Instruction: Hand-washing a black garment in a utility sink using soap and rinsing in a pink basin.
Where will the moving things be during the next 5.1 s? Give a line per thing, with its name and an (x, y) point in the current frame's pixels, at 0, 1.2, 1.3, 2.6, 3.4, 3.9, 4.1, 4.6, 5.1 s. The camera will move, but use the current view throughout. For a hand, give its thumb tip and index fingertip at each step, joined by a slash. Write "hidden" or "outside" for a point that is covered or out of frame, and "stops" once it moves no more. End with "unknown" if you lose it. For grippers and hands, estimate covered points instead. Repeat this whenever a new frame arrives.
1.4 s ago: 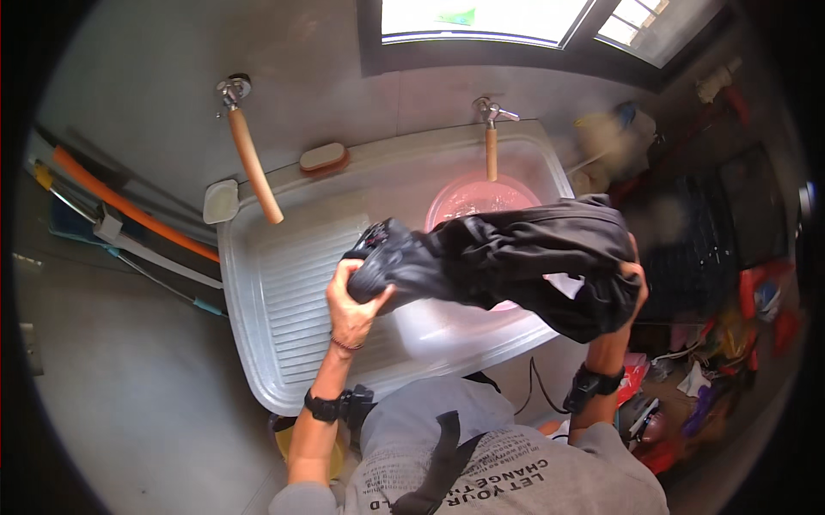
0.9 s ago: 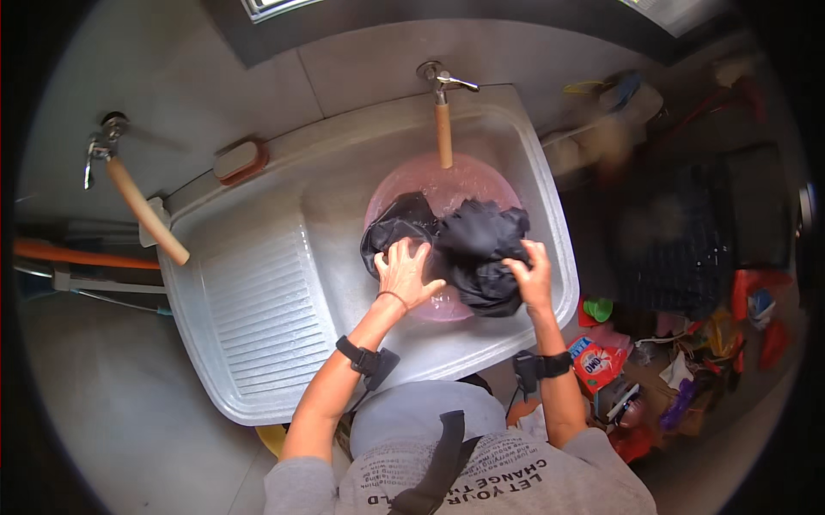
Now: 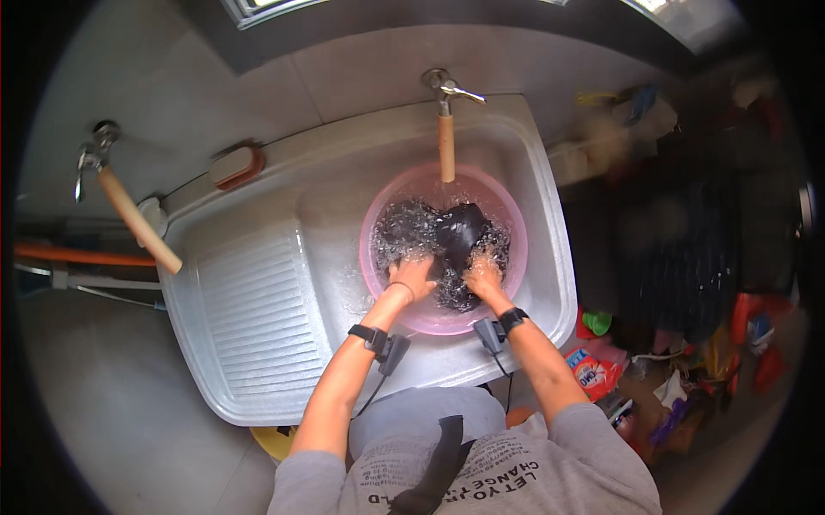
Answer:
black garment: (442, 241) (498, 258) (478, 260) (430, 242) (440, 249) (443, 264) (445, 261) (431, 257) (453, 262)
left hand: (431, 287)/(428, 257) (401, 278)/(385, 235) (403, 275)/(386, 235) (422, 253)/(419, 234) (416, 254)/(404, 257) (401, 289)/(408, 290) (400, 299)/(396, 287) (386, 289)/(388, 291) (370, 284)/(357, 281)
right hand: (467, 270)/(474, 254) (583, 289)/(582, 237) (553, 284)/(555, 243) (439, 252)/(446, 254) (479, 273)/(507, 246) (504, 285)/(489, 277) (518, 303)/(502, 294) (599, 342)/(578, 328) (492, 317)/(490, 300)

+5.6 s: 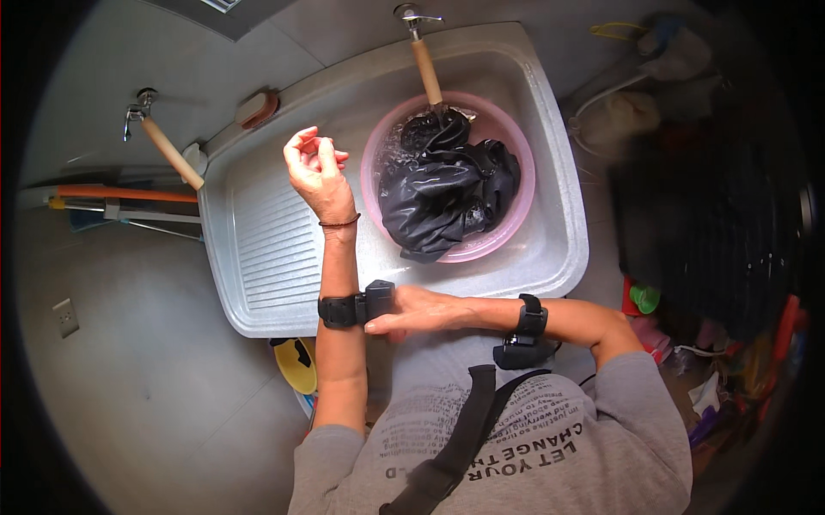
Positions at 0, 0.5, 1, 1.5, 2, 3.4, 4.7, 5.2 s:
black garment: (442, 185) (442, 185) (447, 178) (445, 171) (445, 176) (443, 165) (450, 176) (450, 182)
left hand: (330, 138)/(319, 128) (330, 154)/(335, 152) (447, 259)/(438, 207) (450, 248)/(438, 208) (417, 190)/(416, 187) (434, 223)/(425, 180) (377, 196)/(374, 193) (395, 220)/(394, 215)
right hand: (366, 329)/(390, 335) (344, 330)/(369, 341) (470, 236)/(469, 196) (470, 233)/(471, 208) (471, 186)/(472, 178) (473, 223)/(474, 180) (538, 193)/(543, 183) (512, 207)/(506, 196)

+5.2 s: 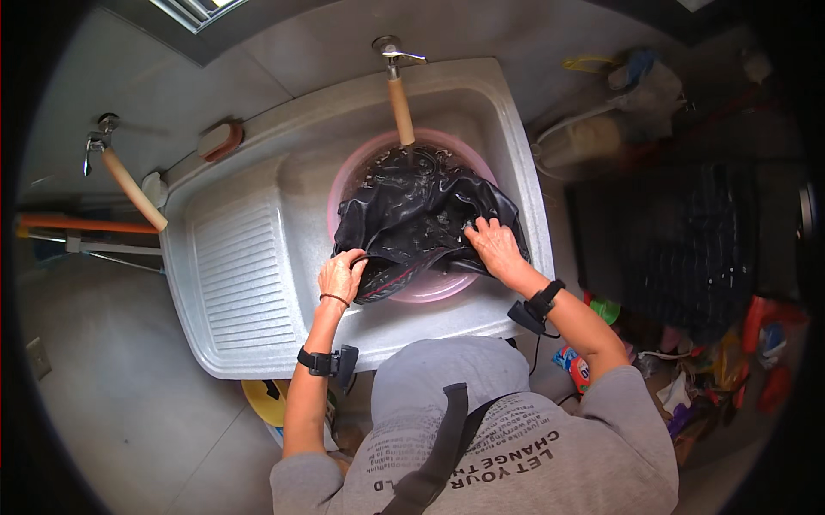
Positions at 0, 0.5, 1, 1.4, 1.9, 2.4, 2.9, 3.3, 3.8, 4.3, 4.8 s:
left hand: (363, 260)/(361, 254) (372, 254)/(362, 244) (382, 283)/(382, 266) (399, 289)/(380, 275) (389, 271)/(388, 265) (362, 256)/(361, 252) (361, 250)/(361, 246) (363, 254)/(365, 248) (405, 202)/(394, 209) (415, 210)/(397, 224) (411, 208)/(405, 215)
right hand: (478, 244)/(473, 233) (460, 230)/(465, 217) (485, 258)/(465, 238) (467, 272)/(474, 256) (463, 227)/(462, 225) (443, 263)/(444, 256) (415, 221)/(418, 216) (414, 215)/(416, 211) (419, 216)/(418, 211) (421, 220)/(421, 214) (416, 222)/(414, 215)

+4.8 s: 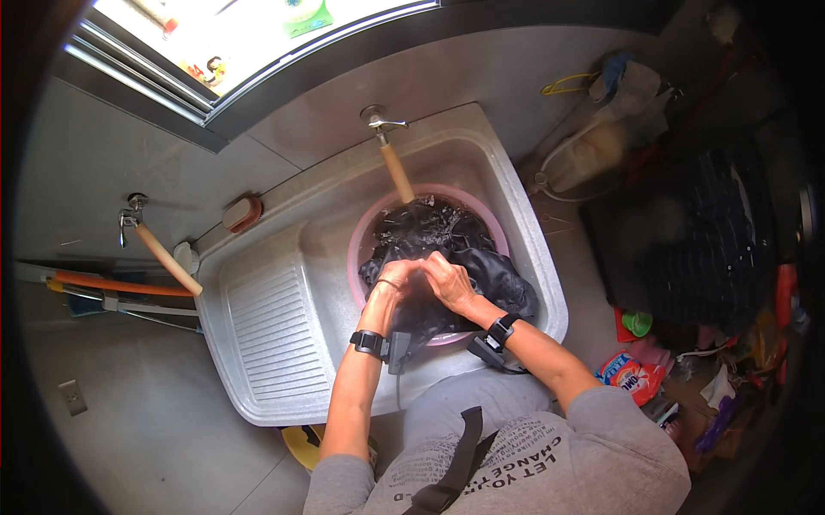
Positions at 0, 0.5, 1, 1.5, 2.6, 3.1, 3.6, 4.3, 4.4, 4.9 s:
left hand: (422, 258)/(418, 266) (416, 251)/(406, 253) (430, 291)/(413, 272) (412, 303)/(412, 279) (421, 271)/(416, 279) (415, 266)/(405, 263) (423, 311)/(409, 310) (410, 295)/(413, 295) (414, 296)/(418, 296) (429, 308)/(429, 307)
right hand: (428, 271)/(425, 265) (426, 295)/(423, 292) (429, 277)/(430, 274) (426, 281)/(427, 276) (424, 290)/(426, 289) (443, 300)/(441, 292) (443, 304)/(438, 299) (448, 306)/(442, 293) (451, 306)/(445, 295) (451, 319)/(445, 314)

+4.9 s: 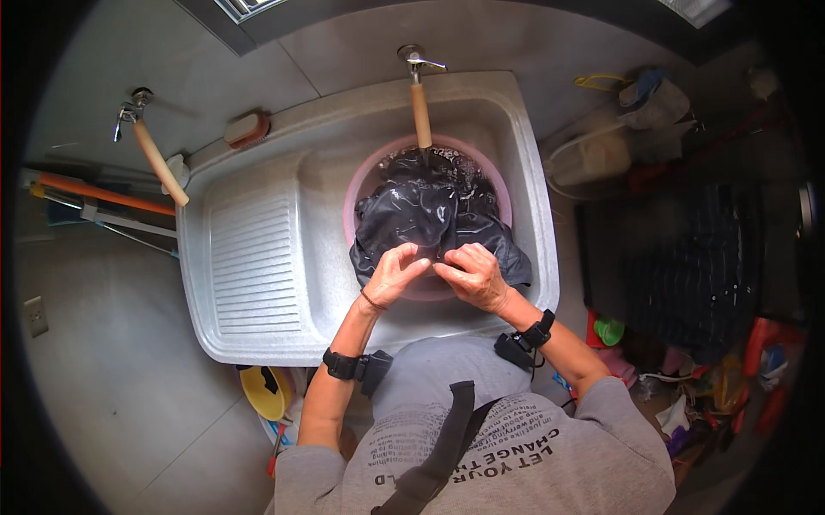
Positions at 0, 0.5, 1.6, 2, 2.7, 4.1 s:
right hand: (447, 274)/(443, 267) (452, 270)/(446, 265) (441, 265)/(430, 246) (440, 262)/(433, 246) (433, 263)/(428, 249) (429, 259)/(430, 246)

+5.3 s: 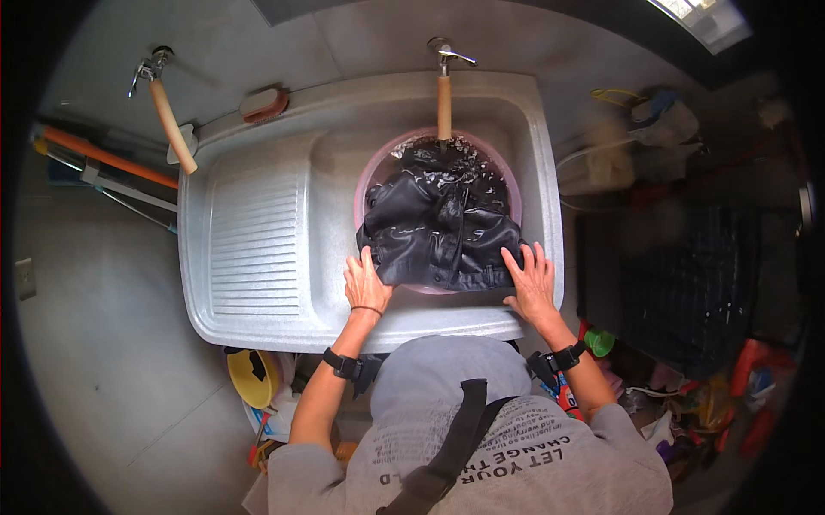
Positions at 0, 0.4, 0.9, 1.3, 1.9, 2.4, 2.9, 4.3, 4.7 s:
black garment: (438, 225) (441, 217) (451, 216) (446, 222) (438, 211) (426, 212) (426, 210) (443, 212) (435, 212)
left hand: (386, 273)/(368, 247) (371, 260)/(353, 231) (341, 252)/(356, 227) (339, 254)/(346, 243) (387, 225)/(362, 181) (409, 247)/(381, 208) (397, 233)/(389, 209) (430, 231)/(452, 260) (357, 264)/(364, 265)
right hand: (510, 295)/(506, 248) (544, 235)/(535, 219) (568, 212)/(566, 205) (571, 223)/(556, 209) (498, 218)/(504, 176) (452, 238)/(448, 218) (447, 228)/(441, 211) (431, 259)/(443, 238) (442, 253)/(448, 243)

